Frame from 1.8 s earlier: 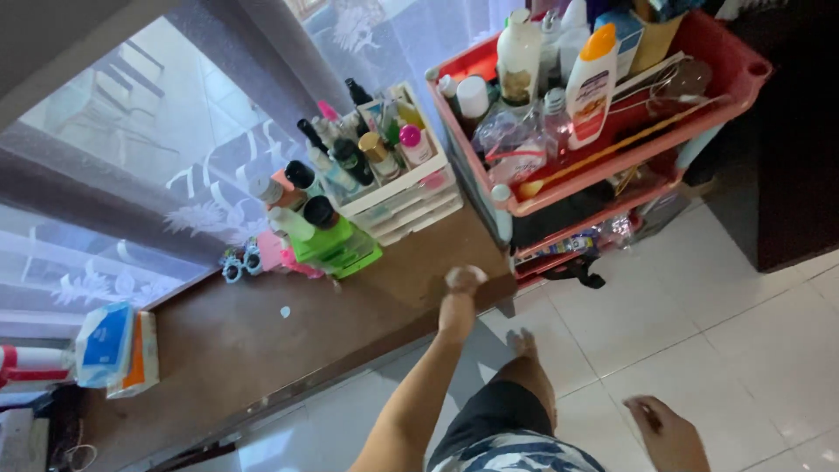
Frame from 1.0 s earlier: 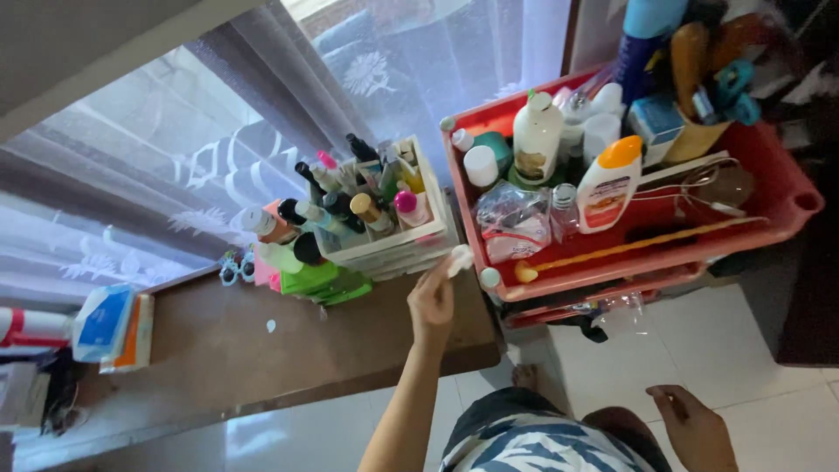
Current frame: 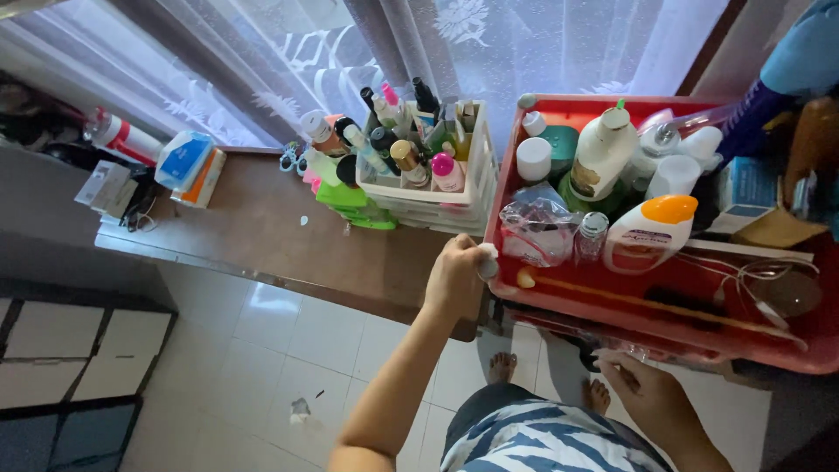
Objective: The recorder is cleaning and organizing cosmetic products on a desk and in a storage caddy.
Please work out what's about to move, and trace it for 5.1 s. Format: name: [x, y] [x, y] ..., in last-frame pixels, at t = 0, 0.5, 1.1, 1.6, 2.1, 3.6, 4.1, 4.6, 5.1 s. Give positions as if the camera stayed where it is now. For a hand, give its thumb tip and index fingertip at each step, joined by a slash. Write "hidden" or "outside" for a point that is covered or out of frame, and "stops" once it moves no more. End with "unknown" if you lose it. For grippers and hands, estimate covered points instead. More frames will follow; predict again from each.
crumpled white tissue: [486, 253] [495, 192] [483, 240] [510, 296] [554, 300] [786, 250] [751, 309] [738, 314] [546, 388]
left hand: [484, 266]/[492, 256] [495, 210]/[498, 213] [481, 254]/[488, 250] [496, 312]/[507, 303] [548, 318]/[553, 306] [743, 286]/[787, 263] [745, 306]/[774, 304] [696, 306]/[702, 296] [541, 423]/[529, 394]
right hand: [604, 366]/[602, 363] [607, 368]/[607, 369] [608, 365]/[605, 363] [616, 367]/[611, 364] [702, 401]/[689, 391] [741, 327]/[828, 307] [744, 325]/[806, 300] [698, 370]/[733, 322] [556, 378]/[543, 370]

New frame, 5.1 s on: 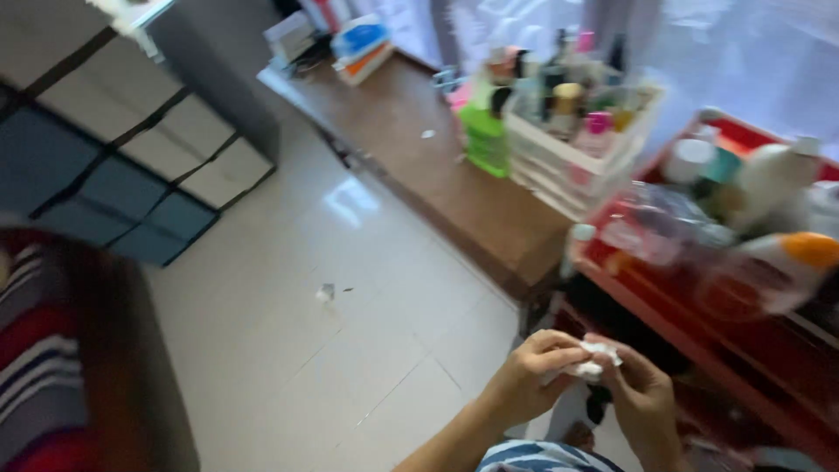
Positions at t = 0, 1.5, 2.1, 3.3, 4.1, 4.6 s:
crumpled white tissue: [594, 359] [452, 192] [415, 175] [389, 128] [311, 103] [301, 100]
left hand: [582, 382]/[588, 355] [293, 278]/[309, 279] [306, 214]/[318, 217] [245, 145]/[258, 149] [228, 149]/[239, 151] [236, 163]/[245, 166]
right hand: [602, 357]/[591, 344] [452, 192]/[452, 192] [422, 172]/[414, 166] [391, 122]/[384, 121] [309, 94]/[305, 95] [298, 90]/[296, 92]

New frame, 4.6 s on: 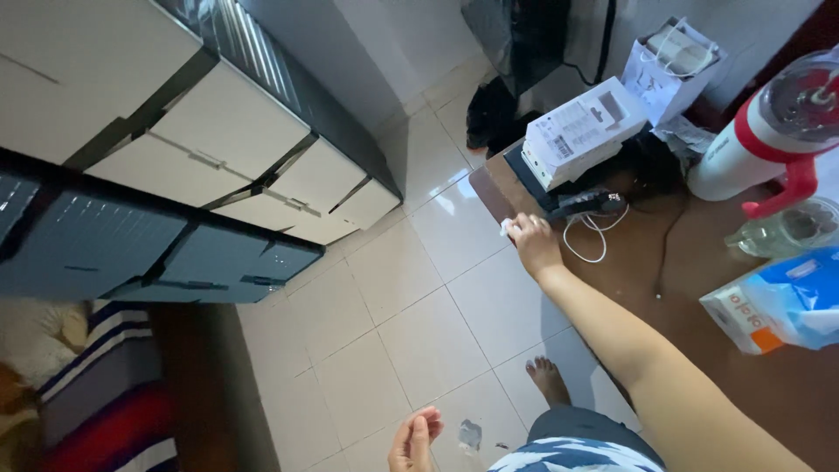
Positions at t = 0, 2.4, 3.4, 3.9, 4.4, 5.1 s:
crumpled white tissue: [506, 227] [419, 425] [419, 425] hidden hidden hidden
left hand: [418, 421]/[428, 412] outside outside outside outside outside
right hand: [516, 233]/[508, 231] [475, 375]/[475, 369] outside outside outside outside

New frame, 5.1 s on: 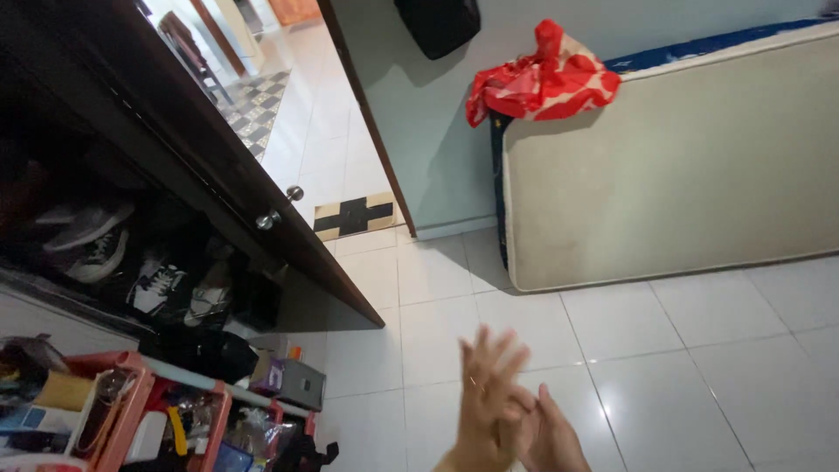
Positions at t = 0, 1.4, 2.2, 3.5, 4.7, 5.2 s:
red patterned bag: [544, 83] [544, 83] [544, 83] [363, 188] [447, 286] hidden
left hand: [522, 396]/[522, 352] [350, 281]/[360, 278] [351, 248]/[358, 240] [332, 220]/[325, 213] [374, 293]/[386, 280] [299, 288]/[295, 294]
right hand: [540, 391]/[494, 389] [352, 257]/[333, 258] [398, 212]/[405, 205] [396, 234]/[424, 209] [495, 313]/[491, 286] [508, 331]/[503, 318]

